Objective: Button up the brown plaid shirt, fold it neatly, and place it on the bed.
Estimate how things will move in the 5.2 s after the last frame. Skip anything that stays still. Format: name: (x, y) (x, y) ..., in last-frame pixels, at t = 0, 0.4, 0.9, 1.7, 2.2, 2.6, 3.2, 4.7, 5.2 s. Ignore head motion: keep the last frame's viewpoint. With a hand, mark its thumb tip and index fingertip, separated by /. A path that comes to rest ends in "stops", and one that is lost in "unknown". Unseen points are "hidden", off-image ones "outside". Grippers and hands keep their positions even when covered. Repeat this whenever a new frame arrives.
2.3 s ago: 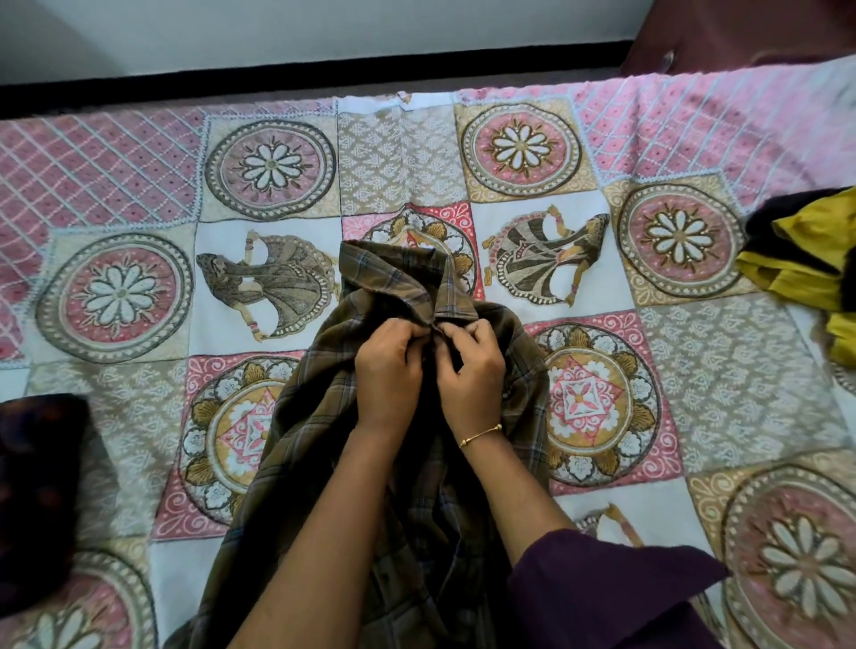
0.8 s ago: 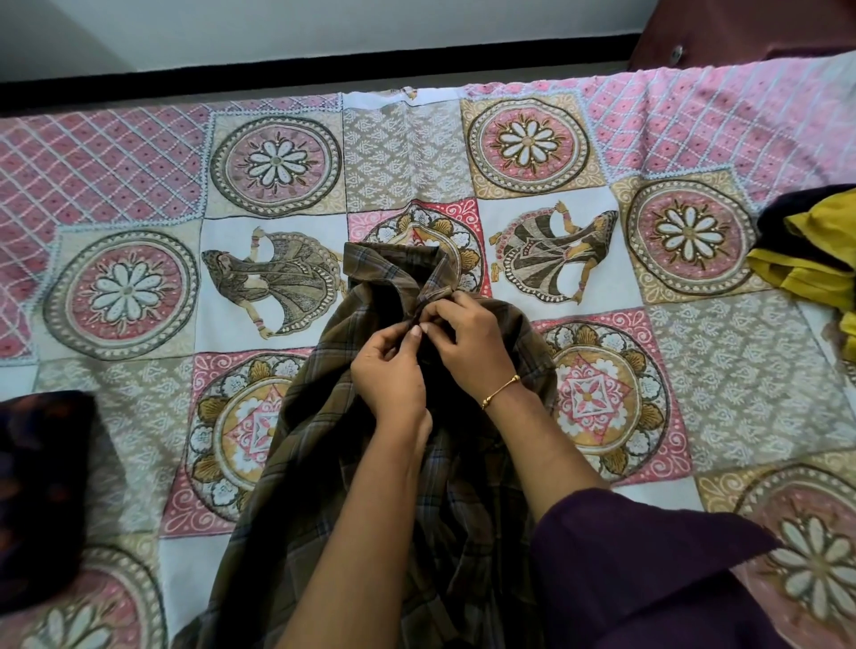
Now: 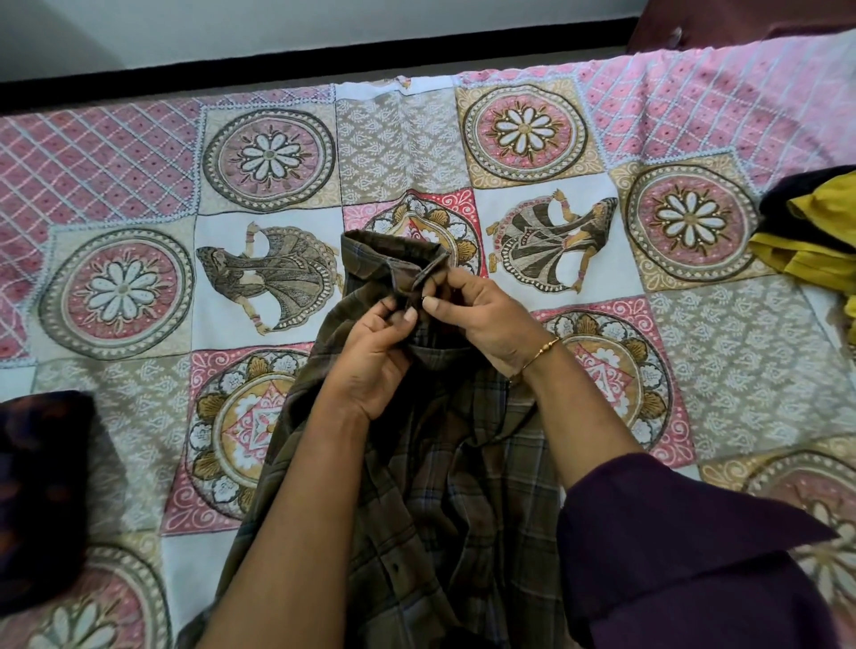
brown plaid shirt: (421, 468) (433, 469) (432, 475) (417, 513) (424, 501) (419, 500) (424, 505) stops
left hand: (424, 315)/(419, 296) (424, 288)/(418, 284) (416, 308)/(378, 299) (396, 346)/(367, 336) (392, 351)/(410, 337) (400, 339)/(414, 338) (390, 333)/(394, 312) (402, 345)/(404, 340) (400, 350)/(410, 344)
right hand: (417, 305)/(424, 301) (433, 285)/(427, 286) (433, 319)/(431, 308) (430, 334)/(434, 330) (423, 335)/(420, 331) (424, 330)/(418, 332) (428, 337)/(439, 316) (426, 352)/(430, 339) (407, 353)/(410, 345)

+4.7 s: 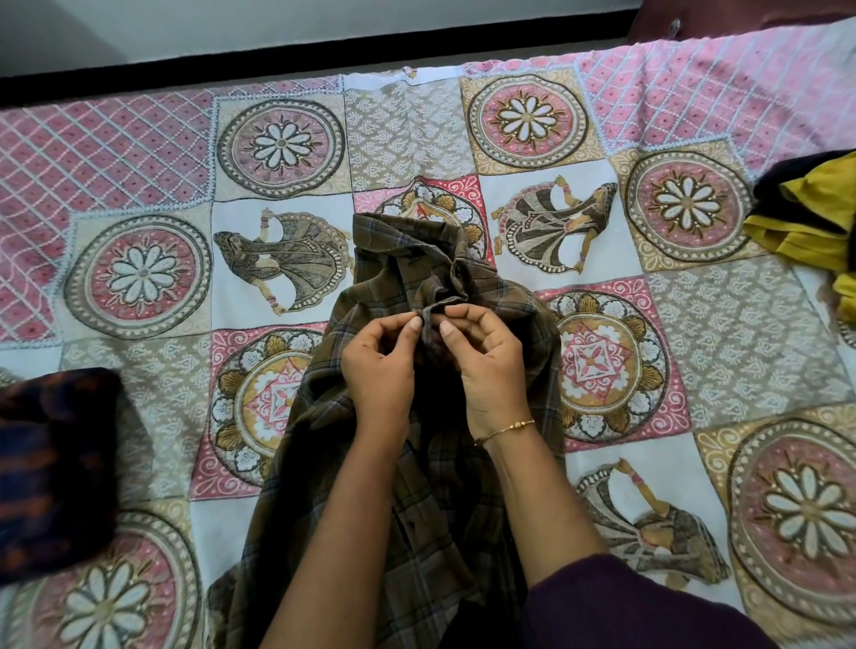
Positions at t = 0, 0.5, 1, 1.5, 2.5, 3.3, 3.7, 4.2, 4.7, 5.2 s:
brown plaid shirt: (439, 475) (435, 471) (432, 474) (414, 472) (425, 472) (427, 476) (428, 476) (414, 486) (419, 498) (405, 487)
left hand: (415, 320)/(417, 315) (414, 325)/(424, 318) (403, 327)/(410, 329) (407, 344)/(430, 350) (407, 359)/(410, 349) (405, 370)/(408, 361) (409, 375)/(409, 365) (403, 383)/(409, 364) (387, 352)/(383, 327) (334, 355)/(370, 340)
right hand: (438, 326)/(443, 312) (421, 328)/(423, 320) (422, 337)/(425, 332) (416, 354)/(421, 344) (410, 357)/(416, 352) (408, 361)/(416, 362) (412, 367)/(416, 368) (413, 369)/(409, 373) (414, 378)/(414, 366) (425, 345)/(413, 311)

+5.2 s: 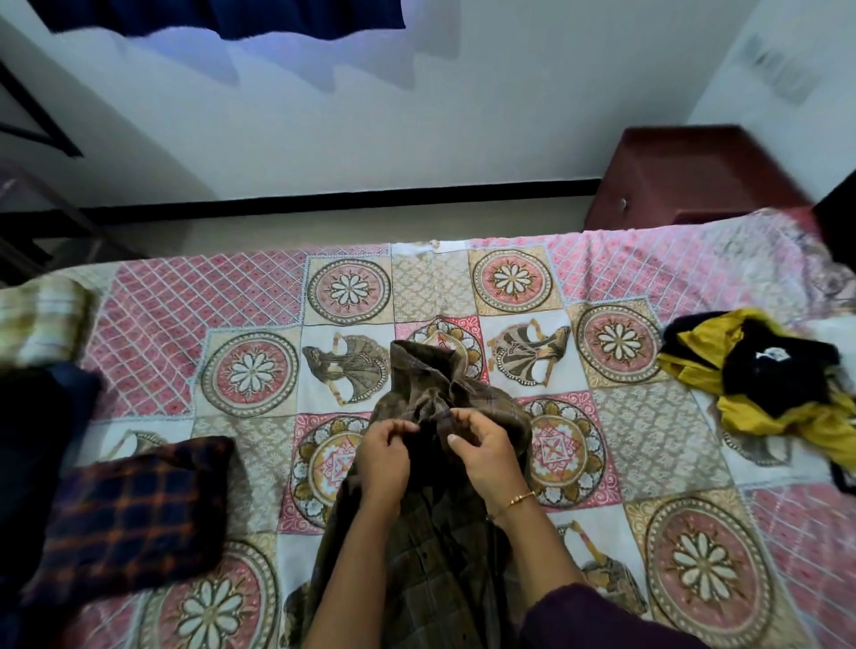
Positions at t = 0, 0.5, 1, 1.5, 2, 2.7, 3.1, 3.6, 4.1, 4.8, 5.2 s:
brown plaid shirt: (432, 515) (421, 519) (408, 520) (413, 537) (441, 558) (455, 602) (456, 609) (449, 605) (447, 602) (457, 607) (455, 631)
left hand: (394, 436)/(416, 428) (397, 425)/(399, 408) (382, 425)/(392, 398) (426, 428)/(416, 416) (417, 414)/(419, 396) (431, 471)/(435, 453) (422, 465)/(418, 458) (426, 467)/(422, 480) (440, 477)/(427, 458) (411, 462)/(410, 451) (412, 463)/(419, 465)
right hand: (446, 433)/(440, 413) (446, 407)/(435, 403) (425, 419)/(423, 438) (422, 416)/(412, 409) (439, 425)/(452, 404) (438, 470)/(447, 455) (433, 473)/(438, 456) (438, 470)/(439, 444) (445, 465)/(453, 432) (441, 459)/(457, 450) (429, 470)/(448, 468)

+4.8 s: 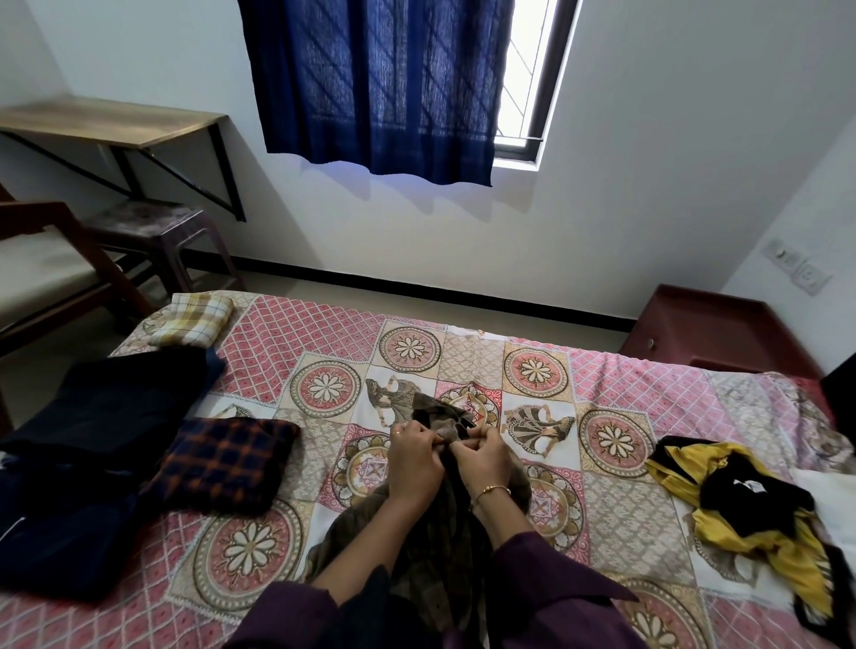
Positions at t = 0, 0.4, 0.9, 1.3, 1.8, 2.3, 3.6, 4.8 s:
brown plaid shirt: (441, 541) (439, 542) (440, 547) (437, 554) (428, 565) (430, 570) (422, 568) (425, 563)
left hand: (435, 438)/(435, 436) (437, 433)/(442, 430) (441, 447)/(437, 434) (443, 466)/(449, 452) (427, 486)/(432, 466) (416, 463)/(417, 461) (419, 483)/(427, 468) (425, 479)/(424, 473)
right hand: (454, 443)/(465, 437) (445, 444)/(458, 441) (448, 452)/(446, 441) (445, 467)/(434, 447) (448, 478)/(442, 469) (461, 468)/(451, 455) (441, 490)/(447, 449) (431, 478)/(445, 454)

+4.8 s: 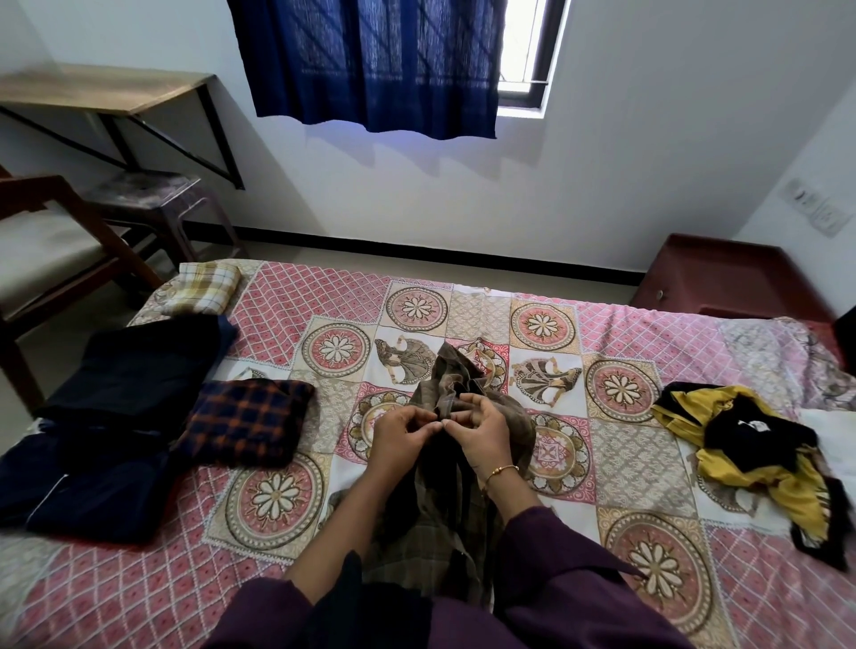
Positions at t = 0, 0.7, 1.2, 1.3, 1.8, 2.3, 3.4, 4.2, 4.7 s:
brown plaid shirt: (439, 498) (439, 495) (439, 495) (439, 494) (442, 495) (444, 499) (446, 516) (451, 547) (441, 550)
left hand: (436, 423)/(435, 419) (428, 416)/(424, 416) (433, 423)/(438, 420) (437, 424)/(441, 418) (432, 419)/(427, 422) (439, 425)/(435, 424) (449, 462)/(460, 434) (428, 489)/(432, 481) (424, 512)/(438, 495)
right hand: (442, 422)/(454, 401) (448, 426)/(451, 405) (446, 429)/(454, 411) (447, 427)/(458, 411) (452, 423)/(463, 416) (448, 424)/(459, 419) (455, 455)/(447, 443) (465, 489)/(449, 468) (481, 510)/(465, 494)

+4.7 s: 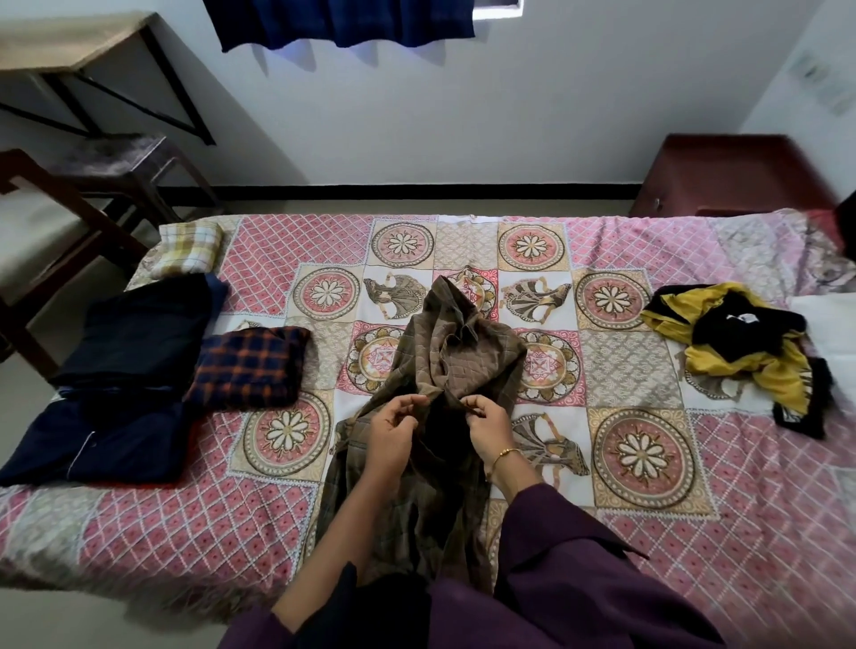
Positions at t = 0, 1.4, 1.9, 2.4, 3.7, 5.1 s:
brown plaid shirt: (432, 452) (390, 494) (395, 488) (395, 484) (394, 484) (387, 487)
left hand: (413, 421)/(424, 405) (401, 454)/(402, 451) (402, 448)/(402, 447) (402, 445)/(410, 448) (396, 453)/(403, 442) (400, 441)/(398, 443)
right hand: (468, 416)/(452, 404) (410, 456)/(418, 443) (424, 453)/(428, 431) (413, 452)/(428, 429) (412, 454)/(419, 444) (396, 462)/(410, 457)

